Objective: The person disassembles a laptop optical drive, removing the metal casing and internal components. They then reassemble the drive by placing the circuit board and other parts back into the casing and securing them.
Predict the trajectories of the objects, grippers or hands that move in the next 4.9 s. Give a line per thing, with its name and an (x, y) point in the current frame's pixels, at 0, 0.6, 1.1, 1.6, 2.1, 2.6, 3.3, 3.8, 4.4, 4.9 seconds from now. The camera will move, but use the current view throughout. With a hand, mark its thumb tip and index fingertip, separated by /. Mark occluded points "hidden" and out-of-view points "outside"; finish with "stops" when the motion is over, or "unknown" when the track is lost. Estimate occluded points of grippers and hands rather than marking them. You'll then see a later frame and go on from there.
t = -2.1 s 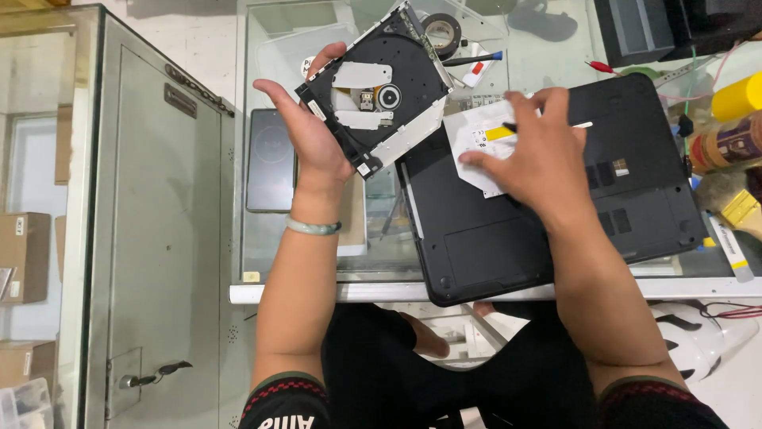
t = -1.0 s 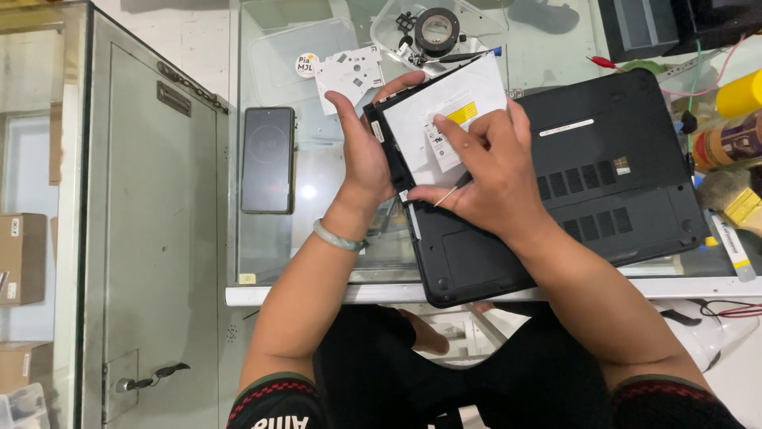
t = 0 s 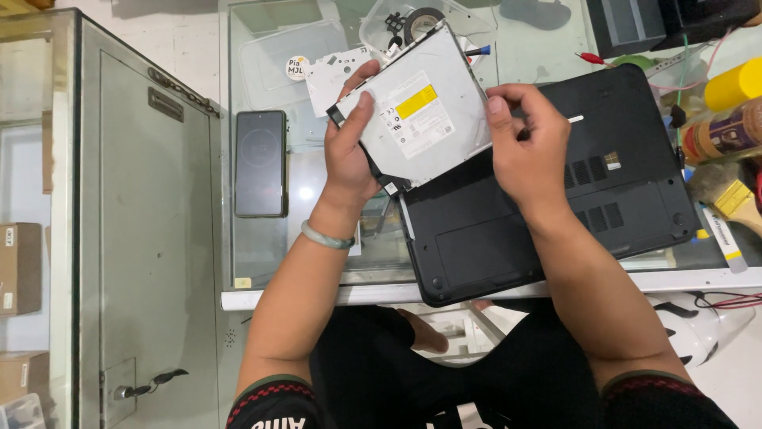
black and silver optical drive: (407, 110) (398, 103) (429, 150) (437, 154) (440, 153) (441, 151) (456, 140) (469, 135) (469, 79) (455, 122)
metal drive cover with yellow label: (416, 108) (426, 107) (461, 151) (442, 151) (450, 152) (449, 152) hidden hidden hidden hidden
small black screwdriver: (524, 133) (548, 112) (575, 98) (546, 115) (549, 118) (534, 126) (560, 157) (584, 142) (592, 110) (545, 127)
left hand: (368, 96)/(374, 68) (319, 82)/(369, 62) (332, 84)/(431, 90) (385, 89)/(438, 96) (392, 99)/(431, 93) (418, 117)/(434, 90) (436, 166)/(452, 125) (422, 163)/(461, 150) (377, 108)/(310, 30) (369, 98)/(396, 72)
right hand: (492, 99)/(487, 101) (487, 107)/(489, 99) (505, 89)/(509, 81) (489, 99)/(491, 89) (495, 95)/(496, 87) (495, 94)/(496, 82) (505, 128)/(513, 92) (545, 116)/(528, 71) (533, 87)/(519, 61) (497, 105)/(491, 106)

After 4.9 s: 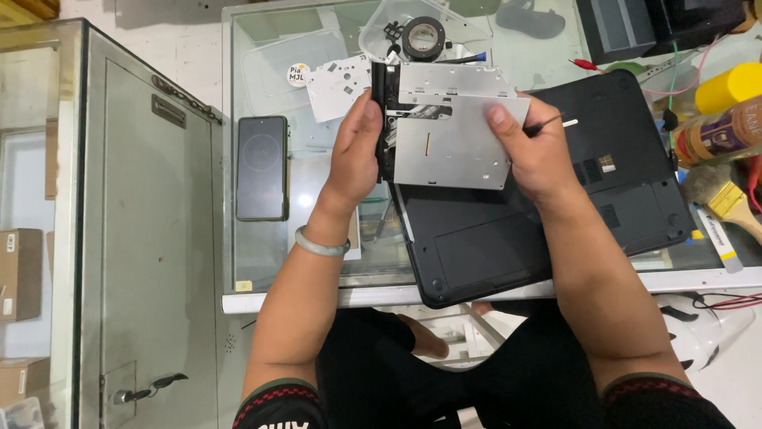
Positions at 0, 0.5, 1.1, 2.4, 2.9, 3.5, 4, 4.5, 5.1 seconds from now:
black and silver optical drive: (450, 125) (438, 145) (444, 153) (468, 125) (462, 132) (462, 129) (461, 129) (461, 134) (461, 125)
small black screwdriver: (538, 129) (535, 134) (539, 140) (579, 118) (574, 136) (567, 130) (563, 126) (552, 133) (561, 124)
left hand: (366, 103)/(393, 77) (355, 108)/(396, 91) (360, 99)/(376, 79) (399, 137)/(394, 70) (398, 138)/(405, 106) (396, 134)/(403, 74) (398, 126)/(405, 75) (404, 126)/(410, 77) (377, 117)/(388, 68)
right hand: (491, 109)/(486, 110) (481, 121)/(477, 120) (484, 128)/(489, 142) (532, 99)/(518, 96) (522, 116)/(515, 122) (516, 106)/(514, 126) (514, 104)/(502, 113) (492, 111)/(503, 129) (510, 99)/(507, 114)

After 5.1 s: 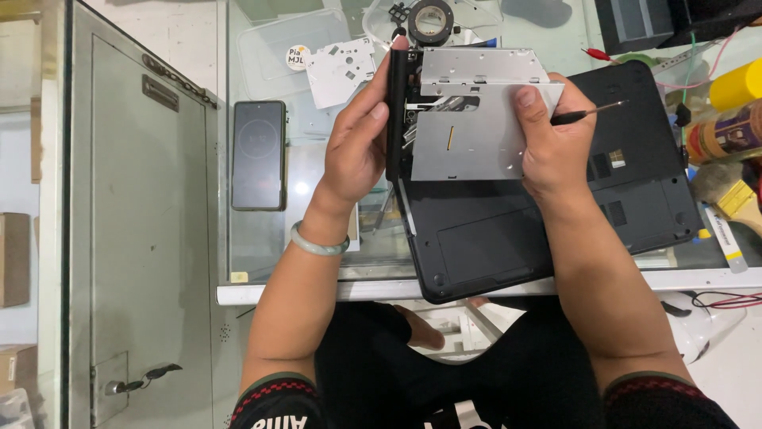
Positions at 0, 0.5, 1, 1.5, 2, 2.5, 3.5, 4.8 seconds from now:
black and silver optical drive: (472, 114) (468, 117) (463, 113) (440, 115) (449, 108) (461, 90) (395, 118) (452, 106)
metal drive cover with yellow label: hidden hidden hidden hidden hidden hidden (398, 135) (449, 125)
small black screwdriver: (577, 116) (571, 111) (546, 132) (520, 177) (534, 167) (570, 112) (509, 156) (552, 130)
left hand: (384, 103)/(397, 50) (398, 106)/(406, 47) (385, 101)/(389, 52) (440, 121)/(356, 44) (434, 126)/(390, 45) (351, 79)/(365, 37) (308, 80)/(396, 46) (381, 86)/(404, 96)
right hand: (525, 88)/(520, 103) (520, 84)/(518, 105) (510, 100)/(509, 110) (464, 150)/(480, 130) (478, 141)/(490, 120) (528, 86)/(514, 81) (466, 124)/(463, 123) (491, 90)/(481, 104)

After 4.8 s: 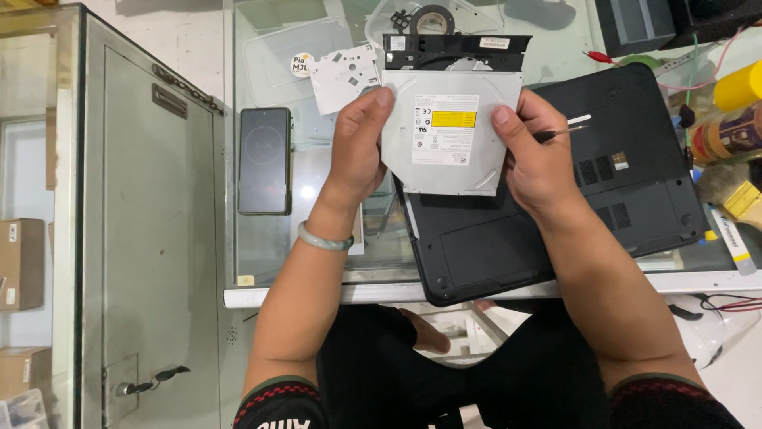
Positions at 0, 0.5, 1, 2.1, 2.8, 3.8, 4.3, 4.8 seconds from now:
black and silver optical drive: (452, 112) (449, 109) (446, 139) (449, 183) (456, 186) (408, 117) (432, 100) (441, 99)
metal drive cover with yellow label: (450, 131) (448, 125) (445, 157) (453, 203) (462, 206) (437, 142) (480, 121) (493, 119)
small black screwdriver: (551, 135) (545, 130) (478, 147) (455, 163) (465, 166) (522, 123) (575, 77) (587, 72)
left hand: (384, 94)/(406, 103) (392, 98)/(415, 100) (389, 114)/(460, 110) (427, 137)/(467, 94) (431, 152)/(470, 106) (337, 100)/(352, 37) (317, 92)/(322, 30) (322, 96)/(320, 26)
right hand: (490, 97)/(480, 110) (495, 92)/(483, 113) (452, 129)/(464, 86) (418, 181)/(465, 149) (426, 173)/(472, 158) (489, 106)/(484, 107) (514, 91)/(530, 81) (530, 83)/(545, 83)

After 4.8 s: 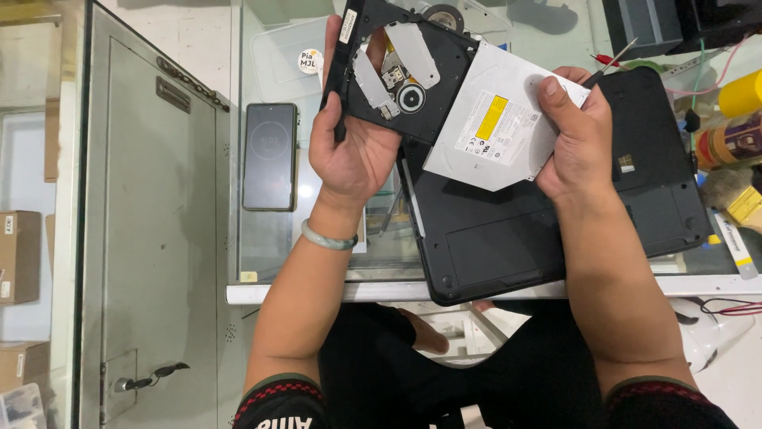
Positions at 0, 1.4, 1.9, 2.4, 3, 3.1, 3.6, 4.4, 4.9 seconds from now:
black and silver optical drive: (452, 98) (505, 119) (492, 86) (494, 85) (494, 84) (491, 85) (467, 97) (469, 107) (464, 111)
small black screwdriver: (599, 74) (643, 69) (608, 80) (637, 73) (641, 75) (636, 75) (576, 71) (574, 79) (564, 79)
left hand: (336, 91)/(333, 21) (443, 165)/(409, 51) (410, 97)/(428, 67) (384, 82)/(410, 50) (371, 80)/(399, 46) (369, 80)/(394, 48) (381, 88)/(423, 60) (400, 100)/(406, 134) (391, 111)/(400, 104)
right hand: (542, 84)/(555, 85) (599, 117)/(615, 83) (560, 113)/(580, 60) (607, 59)/(608, 63) (609, 65)/(614, 72) (607, 63)/(613, 72) (559, 75)/(538, 71) (559, 78)/(532, 81) (551, 86)/(528, 75)

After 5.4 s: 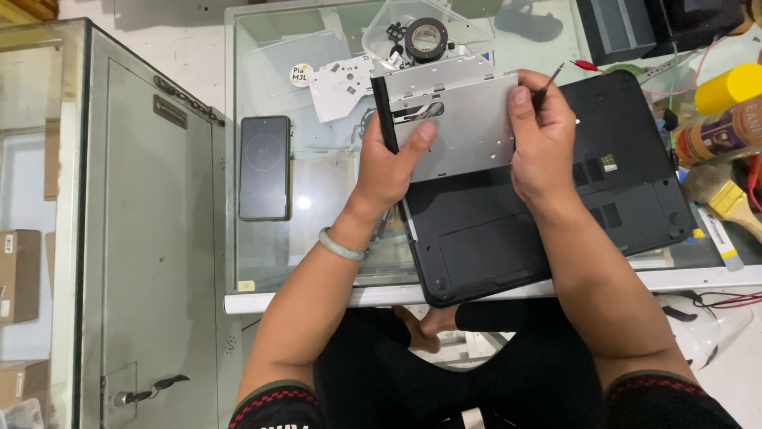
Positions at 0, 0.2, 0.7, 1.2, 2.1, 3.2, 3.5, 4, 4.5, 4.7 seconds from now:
black and silver optical drive: (448, 122) (450, 122) (453, 121) (457, 139) (468, 140) (467, 148) stops
small black screwdriver: (543, 92) (543, 90) (542, 99) (533, 96) (532, 95) (512, 104) (511, 105) stops
perforated metal plate: (341, 87) (341, 87) (341, 87) (341, 87) (322, 64) (293, 124) (295, 128) (300, 117) (323, 80) (317, 68)
left hand: (429, 126)/(421, 101) (441, 131)/(420, 97) (419, 119)/(414, 104) (348, 91)/(351, 104) (320, 86)/(312, 90) (268, 94)/(281, 106) (255, 119)/(282, 110) (276, 91)/(289, 97) (287, 88)/(298, 81) (290, 87)/(293, 76)
right hand: (518, 90)/(513, 78) (520, 86)/(504, 78) (500, 101)/(509, 97) (505, 104)/(503, 102) (519, 103)/(511, 106) (501, 107)/(499, 102) stops

